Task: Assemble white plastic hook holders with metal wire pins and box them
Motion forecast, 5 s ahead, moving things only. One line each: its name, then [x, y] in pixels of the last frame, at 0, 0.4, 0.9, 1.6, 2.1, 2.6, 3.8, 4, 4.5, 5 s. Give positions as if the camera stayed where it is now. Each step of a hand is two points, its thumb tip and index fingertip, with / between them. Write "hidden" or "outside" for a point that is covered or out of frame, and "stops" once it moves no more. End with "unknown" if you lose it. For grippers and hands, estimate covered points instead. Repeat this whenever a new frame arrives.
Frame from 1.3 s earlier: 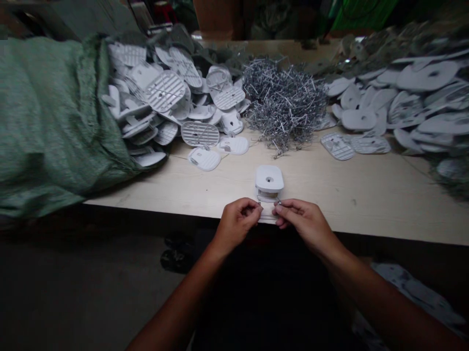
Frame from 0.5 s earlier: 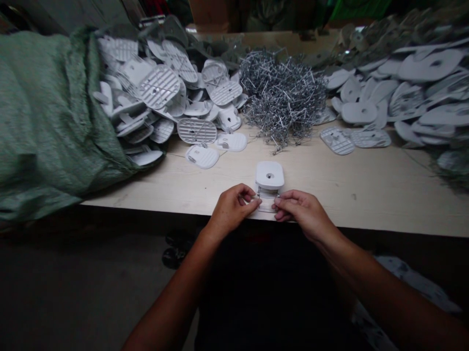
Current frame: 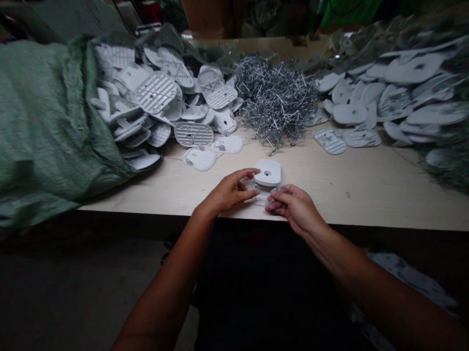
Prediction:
white plastic hook holder: [267, 175] [271, 175] [271, 174] [274, 174] [277, 174] [279, 175] [287, 184] stops
metal wire spring pin: [263, 197] [266, 194] [264, 194] [268, 196] [271, 196] [272, 199] [282, 205] [284, 206] [285, 201] hidden
left hand: [257, 193]/[261, 174] [261, 189]/[265, 174] [260, 190]/[263, 173] [263, 192]/[265, 174] [266, 192]/[267, 175] [268, 194]/[257, 177] [277, 200]/[280, 185] [276, 200]/[280, 187] [270, 195]/[280, 186] [278, 193]/[280, 186]
right hand: [269, 192]/[279, 194] [271, 188]/[281, 191] [271, 192]/[280, 192] [274, 194]/[282, 195] [279, 193]/[287, 194] [282, 196]/[288, 195] [289, 202]/[296, 201] [294, 204]/[303, 202] [296, 201]/[305, 189] [295, 198]/[294, 185]

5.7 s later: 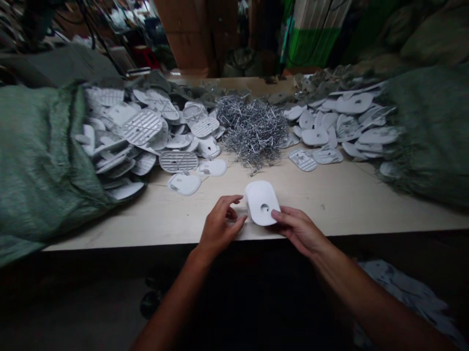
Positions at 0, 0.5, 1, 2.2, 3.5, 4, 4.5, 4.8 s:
white plastic hook holder: [262, 203] [407, 212] hidden hidden hidden hidden hidden hidden
left hand: [243, 217]/[241, 199] [205, 199]/[201, 197] [202, 200]/[201, 199] [199, 202]/[204, 207] [196, 208]/[199, 208] [199, 206]/[200, 207] [191, 193]/[193, 196] [137, 147]/[130, 147]
right hand: [270, 211]/[265, 210] [421, 220]/[410, 214] unknown

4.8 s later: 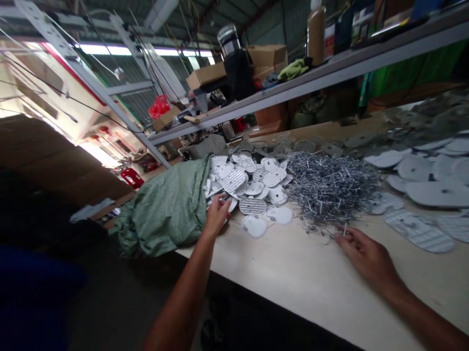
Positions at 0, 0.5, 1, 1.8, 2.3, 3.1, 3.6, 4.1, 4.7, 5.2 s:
white ribbed plastic plate with hinge tabs: hidden [245, 187] [242, 198] [248, 267] [293, 303] [280, 270] [284, 274] [288, 278] [293, 285] [289, 284]
white plastic cover plate with hole: [418, 230] [418, 230] [418, 230] [418, 230] [418, 230] [407, 224] [393, 255] [414, 265] [382, 264] [326, 291]
left hand: [232, 196]/[228, 194] [252, 193]/[246, 180] [246, 203]/[239, 190] [236, 251]/[263, 258] [282, 269]/[312, 303] [266, 246]/[281, 243] [271, 249]/[289, 248] [275, 251]/[292, 248] [280, 256]/[297, 254] [278, 258]/[293, 254]
right hand: [338, 236]/[337, 230] [338, 235]/[337, 231] [336, 235]/[337, 231] [346, 249]/[363, 235] [299, 284]/[301, 287] [380, 227]/[385, 217] [399, 248]/[396, 246] [391, 266]/[421, 242] [355, 278]/[370, 240] [313, 310]/[310, 258]

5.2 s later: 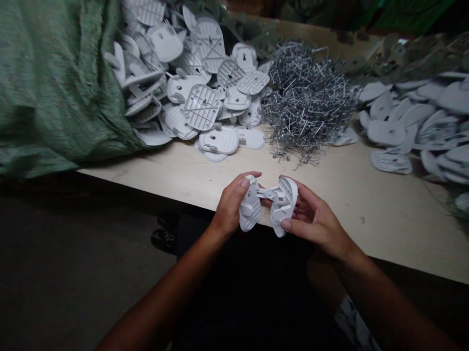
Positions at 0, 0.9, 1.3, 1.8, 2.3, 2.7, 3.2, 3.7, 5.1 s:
white ribbed plastic plate with hinge tabs: [250, 203] [242, 201] [242, 206] [236, 215] [239, 199] [240, 193] [252, 194] stops
white plastic cover plate with hole: [284, 206] [265, 204] [267, 208] [254, 214] [253, 187] [243, 180] [254, 179] stops
left hand: [247, 178]/[260, 175] [231, 173]/[256, 172] [236, 184]/[252, 180] [233, 192]/[248, 186] [246, 183]/[241, 167] [230, 189]/[231, 163] [242, 195]/[242, 169] [241, 192]/[242, 166] [239, 185]/[239, 173]
right hand: [280, 224]/[280, 178] [255, 229]/[272, 178] [252, 236]/[269, 181] [241, 244]/[253, 186] [259, 207]/[255, 170] [336, 155]/[340, 146] [348, 155]/[340, 154] [354, 149]/[342, 149] unknown

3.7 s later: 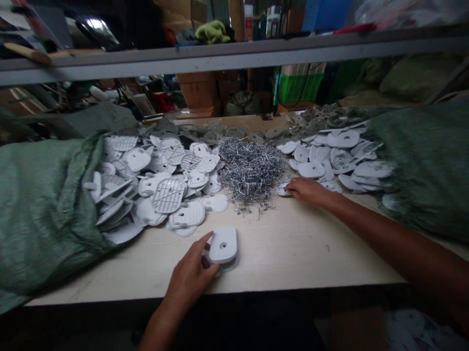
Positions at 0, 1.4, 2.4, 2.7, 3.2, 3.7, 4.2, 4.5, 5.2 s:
white ribbed plastic plate: [286, 189] hidden [288, 190] [289, 190] [288, 186] [289, 180] [294, 181] [292, 187] [289, 178]
left hand: [215, 263]/[212, 234] [210, 256]/[211, 241] [209, 254]/[212, 245] [208, 254]/[212, 245] [208, 254]/[212, 246] [209, 254]/[212, 246] [209, 254]/[211, 245] [208, 254]/[208, 239] [209, 253]/[212, 246]

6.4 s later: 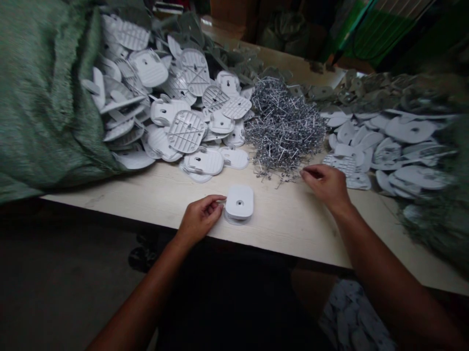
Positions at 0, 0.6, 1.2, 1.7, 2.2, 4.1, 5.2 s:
metal wire spring pin: [297, 175] [279, 182] [285, 177] [300, 180] [299, 181] [234, 233] [236, 235]
left hand: [224, 207]/[226, 200] [223, 207]/[226, 200] [222, 207]/[225, 200] [223, 207]/[225, 200] [223, 207]/[226, 200] [236, 252]/[237, 244] [229, 238]/[229, 242]
right hand: [302, 173]/[301, 172] [281, 185]/[278, 182] [286, 178]/[283, 175] [306, 178]/[303, 174] [294, 182]/[295, 178] unknown

